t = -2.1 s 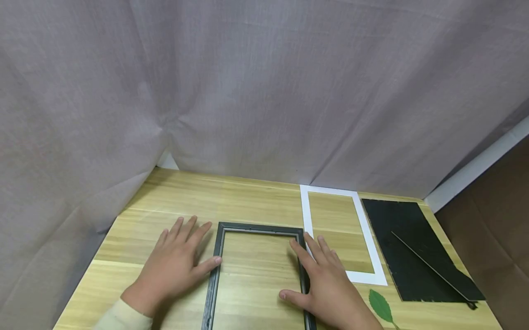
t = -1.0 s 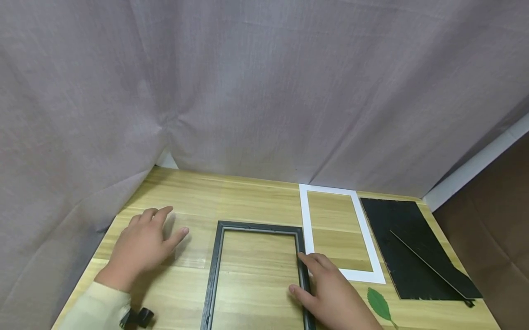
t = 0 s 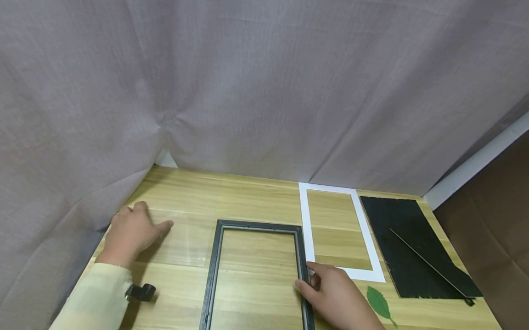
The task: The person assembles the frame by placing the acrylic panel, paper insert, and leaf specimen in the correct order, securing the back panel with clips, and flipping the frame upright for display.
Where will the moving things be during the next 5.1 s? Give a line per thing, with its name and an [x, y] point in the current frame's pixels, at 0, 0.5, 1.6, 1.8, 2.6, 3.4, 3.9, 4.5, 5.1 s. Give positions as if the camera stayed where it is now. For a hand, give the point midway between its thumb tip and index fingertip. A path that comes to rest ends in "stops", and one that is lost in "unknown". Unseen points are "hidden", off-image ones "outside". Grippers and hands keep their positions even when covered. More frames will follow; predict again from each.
clear acrylic panel: [172, 214] [172, 214] [177, 209] [176, 207] [170, 204] [189, 209] [206, 234] [217, 250] [234, 265]
left hand: [167, 214] [162, 212] [158, 197] [157, 195] [142, 196] [151, 208] [173, 222] [185, 242] [204, 261]

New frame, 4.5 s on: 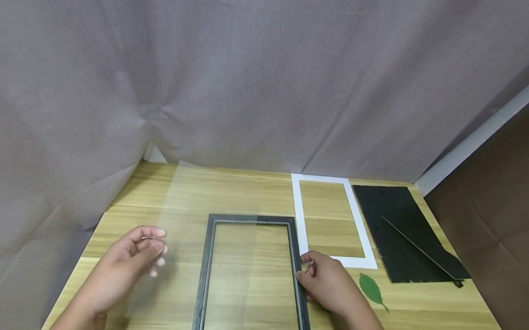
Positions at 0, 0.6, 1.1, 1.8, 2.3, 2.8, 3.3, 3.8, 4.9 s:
clear acrylic panel: [208, 246] [227, 260] [237, 265] [249, 274] [251, 277] stops
left hand: [175, 239] [196, 257] [206, 264] [220, 273] [225, 279] [225, 275] [223, 272] [222, 274] [221, 277]

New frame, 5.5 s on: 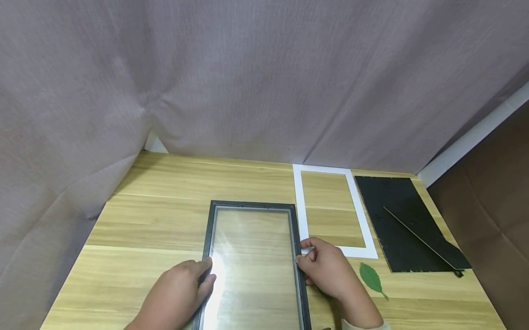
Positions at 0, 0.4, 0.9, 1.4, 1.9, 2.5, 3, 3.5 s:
left hand: [221, 268] [223, 268] [222, 261] [219, 250] [219, 247] [220, 243] [220, 243] unknown
right hand: [306, 252] [306, 251] [306, 251] [307, 252] [312, 247] [368, 225] [375, 237] [375, 237]

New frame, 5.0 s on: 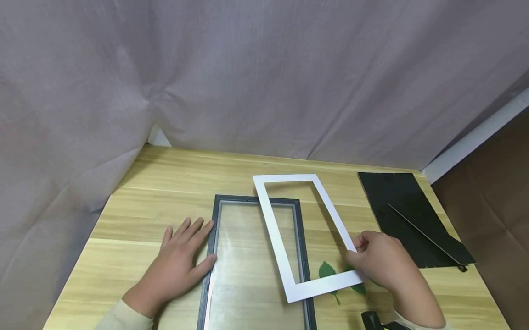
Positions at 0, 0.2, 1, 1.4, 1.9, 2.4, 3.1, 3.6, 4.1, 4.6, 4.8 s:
white paper mat insert: [306, 231] [297, 240] [279, 259] [278, 260] [268, 263] [262, 264] [260, 265] stops
right hand: [359, 251] [354, 259] [337, 282] [331, 283] [321, 284] [314, 284] [311, 280] [308, 278] stops

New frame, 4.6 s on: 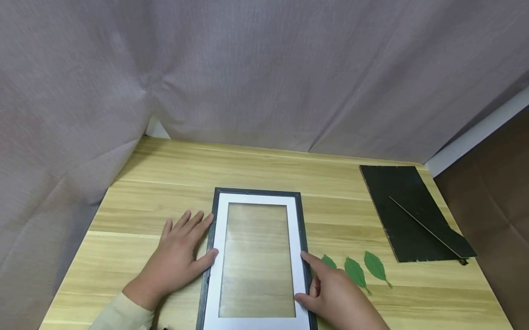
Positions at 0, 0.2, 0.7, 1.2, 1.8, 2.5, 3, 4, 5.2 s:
right hand: [307, 275] [308, 275] [302, 278] [303, 288] [348, 283] [270, 319] outside [233, 329] outside

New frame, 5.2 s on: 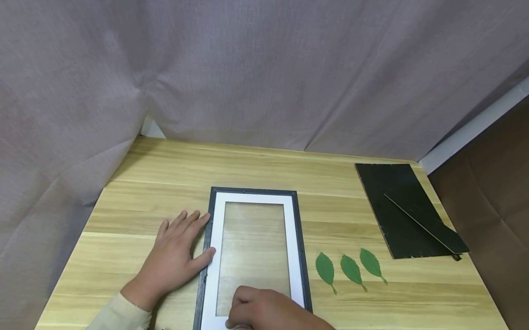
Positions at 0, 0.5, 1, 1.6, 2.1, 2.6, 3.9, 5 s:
right hand: outside outside outside [278, 291] [327, 270] [362, 278] [369, 288] [371, 287]

